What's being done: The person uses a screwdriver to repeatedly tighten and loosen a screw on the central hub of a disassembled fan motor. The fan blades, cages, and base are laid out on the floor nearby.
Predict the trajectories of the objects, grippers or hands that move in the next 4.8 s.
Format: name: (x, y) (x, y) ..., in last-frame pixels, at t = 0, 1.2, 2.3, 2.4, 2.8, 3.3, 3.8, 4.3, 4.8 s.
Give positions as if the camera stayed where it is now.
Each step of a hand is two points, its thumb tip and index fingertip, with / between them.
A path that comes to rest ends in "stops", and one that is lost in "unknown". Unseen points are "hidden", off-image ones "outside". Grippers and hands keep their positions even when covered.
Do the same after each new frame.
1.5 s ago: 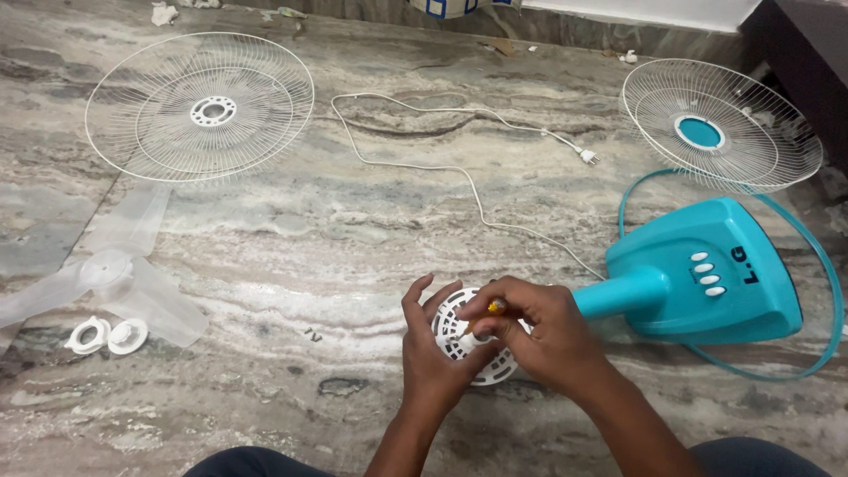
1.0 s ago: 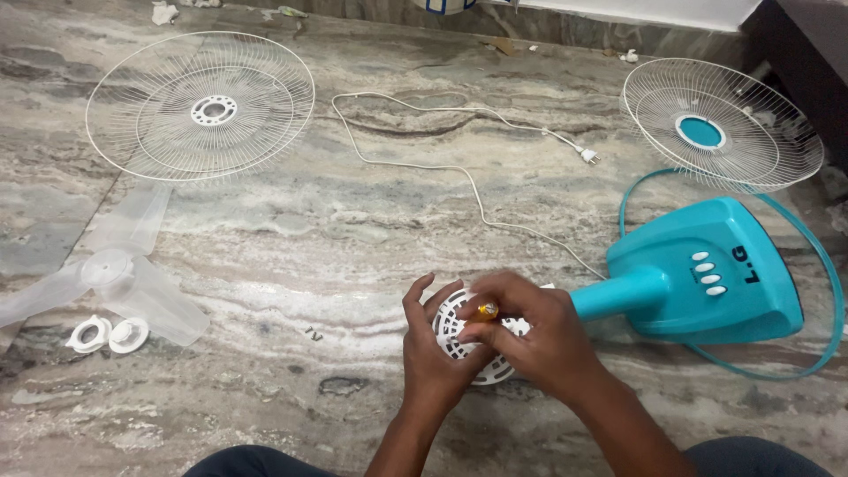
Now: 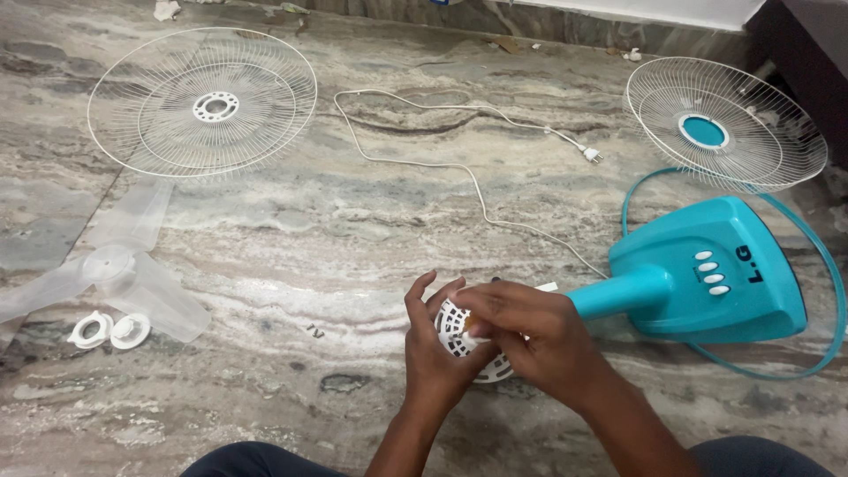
yellow-handled screwdriver: (472, 322) (481, 317) (474, 311) (475, 303) (574, 249) (542, 318) stops
left hand: (503, 340)/(433, 270) (510, 337)/(433, 272) (498, 338)/(431, 269) (497, 334)/(428, 271) (498, 339)/(435, 268) (502, 384)/(444, 274) (495, 382)/(449, 276) (485, 382)/(452, 279) (494, 378)/(455, 282)
right hand: (485, 328)/(461, 296) (461, 328)/(474, 303) (477, 321)/(474, 295) (482, 318)/(478, 282) (588, 231)/(606, 199) (540, 360)/(525, 286) (532, 326)/(514, 310) stops

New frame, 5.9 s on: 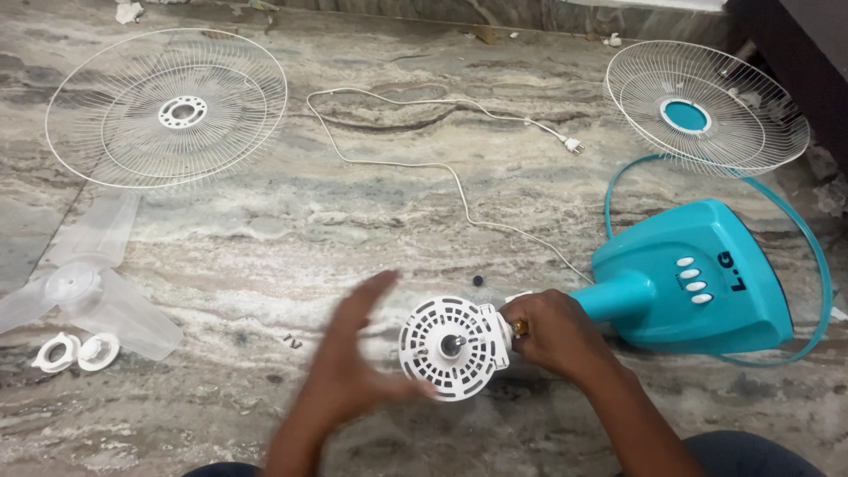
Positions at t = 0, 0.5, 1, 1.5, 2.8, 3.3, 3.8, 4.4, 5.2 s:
yellow-handled screwdriver: (519, 327) (518, 322) (517, 322) (512, 315) (516, 316) (513, 321) (504, 327) (519, 310) (497, 322)
teal fan base with white motor head: (623, 293) (624, 292) (623, 294) (630, 309) (626, 297) (639, 302) (632, 302) (629, 298) (620, 295)
small metal screw: (288, 338) hidden hidden hidden hidden (473, 320) (458, 328) (479, 300) (464, 323)
left hand: (433, 395)/(399, 274) (290, 328)/(286, 323) (286, 327)/(285, 325) (350, 289)/(348, 280) (468, 320)/(459, 295) (469, 318)/(455, 287) (454, 325)/(443, 304) (469, 387)/(400, 276) (468, 385)/(395, 276)
right hand: (510, 341)/(492, 322) (511, 333)/(495, 318) (508, 334)/(494, 319) (503, 329)/(495, 310) (505, 335)/(495, 310) (472, 336)/(474, 313) (472, 339)/(475, 324) (488, 310)/(487, 298) (475, 334)/(470, 321)

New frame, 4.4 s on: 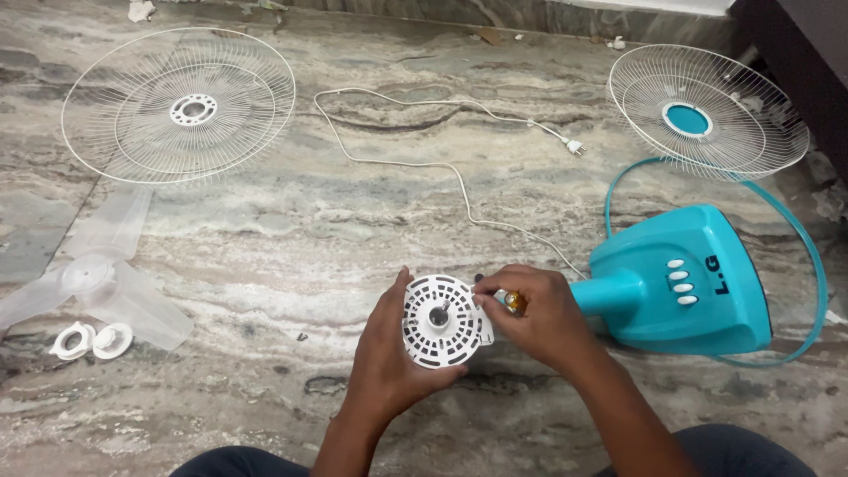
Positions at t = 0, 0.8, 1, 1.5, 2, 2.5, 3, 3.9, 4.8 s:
yellow-handled screwdriver: (511, 302) (491, 313) (486, 311) (476, 318) (482, 309) (478, 316) (485, 320) (480, 322) (502, 317)
small metal screw: (473, 291) (459, 314) (457, 313) (453, 313) (456, 312) (456, 313) (458, 315) (457, 316) (461, 321)
right hand: (481, 302)/(481, 290) (468, 325)/(465, 313) (463, 323)/(462, 313) (462, 325)/(457, 318) (461, 323)/(458, 315) (462, 325)/(463, 317) (465, 326)/(467, 319) stops

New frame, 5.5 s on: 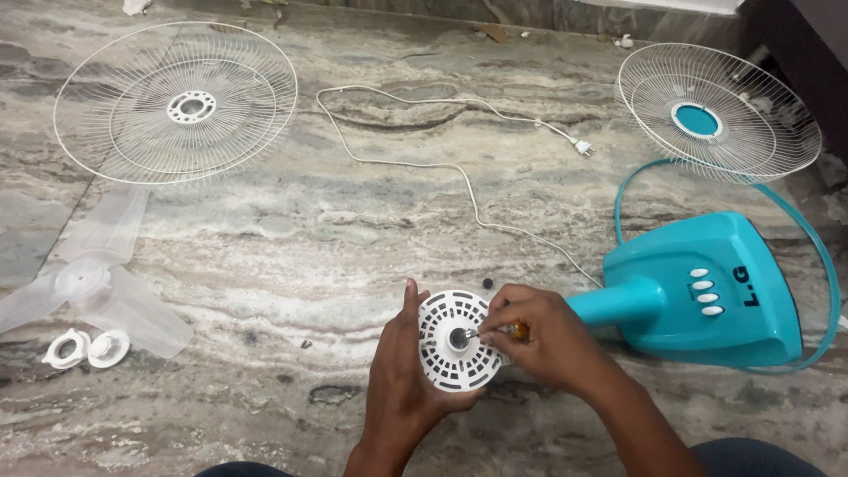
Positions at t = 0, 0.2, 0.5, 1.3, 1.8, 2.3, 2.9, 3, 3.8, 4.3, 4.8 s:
yellow-handled screwdriver: (518, 330) (522, 326) (519, 330) (520, 332) (501, 342) (556, 285) (515, 310) (513, 309) (516, 309) (512, 313) (510, 315)
left hand: (483, 391)/(409, 282) (481, 393)/(408, 282) (483, 392)/(409, 282) (482, 392)/(412, 283) (481, 391)/(412, 281) (483, 389)/(429, 287) (476, 384)/(466, 318) stops
right hand: (485, 344)/(483, 332) (487, 340)/(485, 329) (485, 343)/(482, 333) (487, 345)/(485, 333) (497, 347)/(485, 340) (515, 291)/(519, 247) (523, 311)/(525, 288) (521, 313)/(523, 289) (525, 312)/(525, 289) (519, 316)/(519, 296) (514, 322)/(508, 300)

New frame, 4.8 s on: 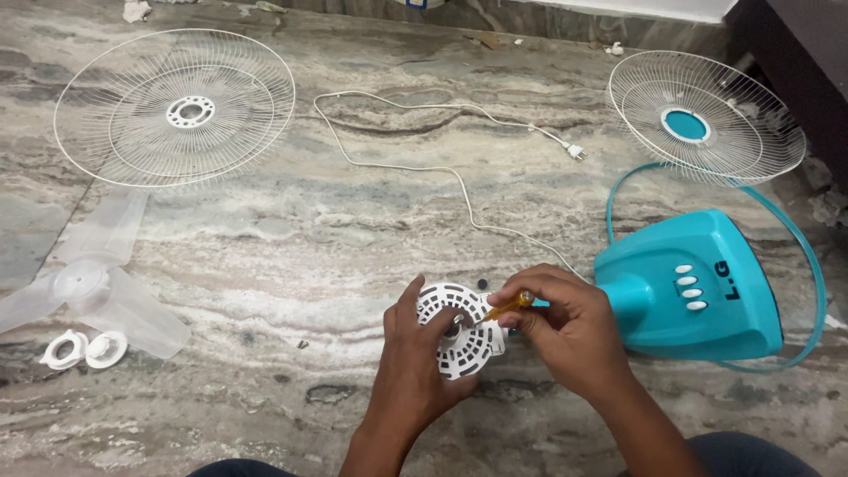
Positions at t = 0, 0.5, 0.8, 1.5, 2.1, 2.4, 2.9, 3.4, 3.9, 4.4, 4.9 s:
yellow-handled screwdriver: (502, 309) (499, 308) (498, 310) (498, 312) (498, 311) (495, 308) (497, 306) (482, 312) (496, 317) stops
teal fan base with white motor head: (623, 295) (622, 296) (622, 297) (621, 296) (620, 297) (621, 297) (621, 301) (623, 307) (629, 309) stops
left hand: (470, 379)/(465, 312) (469, 380)/(464, 309) (471, 377)/(463, 307) (470, 382)/(463, 314) (469, 380)/(463, 311) (471, 384)/(464, 315) (480, 340)/(460, 316) (472, 337)/(462, 323) (471, 341)/(461, 326) (480, 354)/(463, 332) (487, 359)/(461, 332)
right hand: (506, 316)/(500, 294) (501, 318)/(493, 296) (500, 318)/(495, 296) (501, 319)/(495, 301) (495, 320)/(493, 300) (476, 325)/(486, 278) (479, 317)/(493, 289) (490, 322)/(483, 277) (492, 329)/(500, 304) (490, 327)/(494, 297) (496, 337)/(484, 305)

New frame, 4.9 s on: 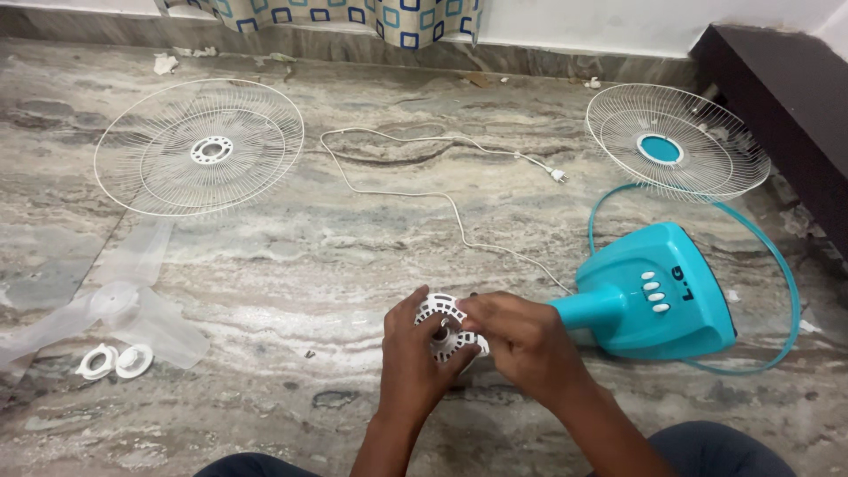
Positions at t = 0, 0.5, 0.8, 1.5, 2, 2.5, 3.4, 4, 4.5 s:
right hand: (473, 325)/(461, 297) (481, 320)/(458, 291) (464, 313)/(474, 289) (466, 314)/(461, 278) (467, 318)/(454, 278) (459, 322)/(458, 268) (471, 322)/(458, 293) (461, 328)/(459, 300) (484, 325)/(453, 289)

